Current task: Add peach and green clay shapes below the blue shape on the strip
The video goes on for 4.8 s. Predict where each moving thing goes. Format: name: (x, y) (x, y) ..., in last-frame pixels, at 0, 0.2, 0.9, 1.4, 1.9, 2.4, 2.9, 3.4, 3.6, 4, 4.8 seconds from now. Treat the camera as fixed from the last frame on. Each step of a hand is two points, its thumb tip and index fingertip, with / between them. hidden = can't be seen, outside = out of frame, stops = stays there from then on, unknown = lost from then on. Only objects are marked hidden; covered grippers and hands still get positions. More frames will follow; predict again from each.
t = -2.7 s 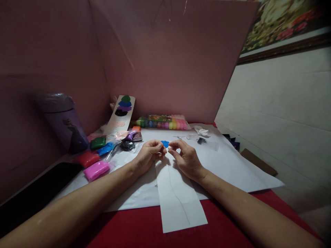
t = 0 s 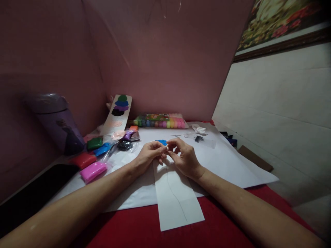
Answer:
small peach clay piece: (167, 149) (166, 149) (169, 144) (166, 149) (170, 145) (178, 136) (178, 139) (169, 138) (163, 145) stops
left hand: (168, 147)/(166, 152) (167, 148)/(167, 150) (159, 139)/(157, 143) (169, 148)/(165, 146) (172, 159)/(174, 159) (176, 168)/(178, 171) unknown
right hand: (168, 150)/(167, 146) (167, 151)/(166, 146) (171, 147)/(169, 141) (167, 151)/(166, 146) (170, 143)/(170, 145) (176, 134)/(179, 136) (175, 135)/(180, 137) (168, 136)/(171, 136) (163, 143)/(163, 144) (163, 146)/(162, 147) (165, 146)/(157, 142)

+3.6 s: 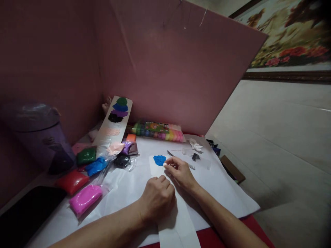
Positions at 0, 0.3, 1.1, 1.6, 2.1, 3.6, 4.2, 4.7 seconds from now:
metal fork: (181, 161) (181, 161) (181, 161) (181, 161) (181, 161) (182, 157) (182, 153) (172, 152)
left hand: (171, 190)/(170, 196) (172, 189)/(171, 196) (171, 191)/(171, 196) (171, 190)/(171, 196) (172, 190)/(171, 196) (173, 188)/(171, 195) (173, 180)/(177, 178) (162, 160)/(163, 164)
right hand: (166, 165)/(165, 165) (165, 167)/(164, 169) (168, 169)/(161, 165) (166, 171)/(159, 168) (166, 172)/(158, 169) (184, 160)/(179, 155) (184, 158)/(180, 159) (187, 161)/(183, 159)

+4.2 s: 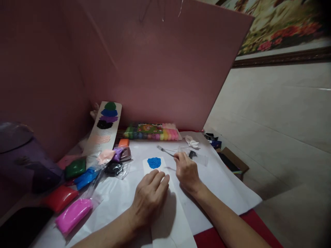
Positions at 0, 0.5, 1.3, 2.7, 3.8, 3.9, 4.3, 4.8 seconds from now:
metal fork: (172, 155) (151, 158) (145, 160) (143, 155) (144, 157) (144, 157) (143, 156) (142, 154)
left hand: (165, 185)/(169, 182) (152, 165)/(154, 169) (151, 161)/(149, 161) (147, 160)/(147, 155) (150, 159)/(148, 159) (150, 159)/(148, 159) (149, 159)/(147, 159) (147, 158)/(145, 156)
right hand: (178, 159)/(174, 160) (178, 163)/(175, 161) (166, 166)/(165, 172) stops

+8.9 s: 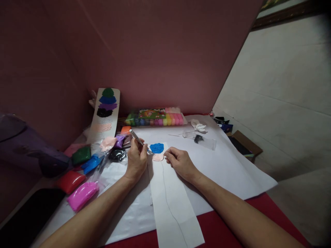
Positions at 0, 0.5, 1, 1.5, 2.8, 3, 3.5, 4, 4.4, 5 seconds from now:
metal fork: (140, 141) (135, 142) (142, 144) (141, 144) (141, 142) (143, 143) (136, 147) (182, 143) (174, 141) (170, 142)
left hand: (146, 144)/(144, 142) (142, 143)/(138, 141) (148, 147)/(145, 144) (146, 147)/(144, 143) (147, 146)/(145, 144) (148, 146)/(146, 144) (145, 147)/(146, 145) (173, 173)/(171, 175) (174, 179)/(169, 182) (173, 179)/(170, 183)
right hand: (167, 153)/(166, 160) (167, 153)/(166, 160) (167, 153)/(166, 160) (167, 153)/(166, 160) (167, 153)/(166, 160) (168, 153)/(166, 160) (169, 151)/(166, 157) (170, 148)/(167, 151) (164, 147)/(164, 150) (162, 149)/(162, 152)

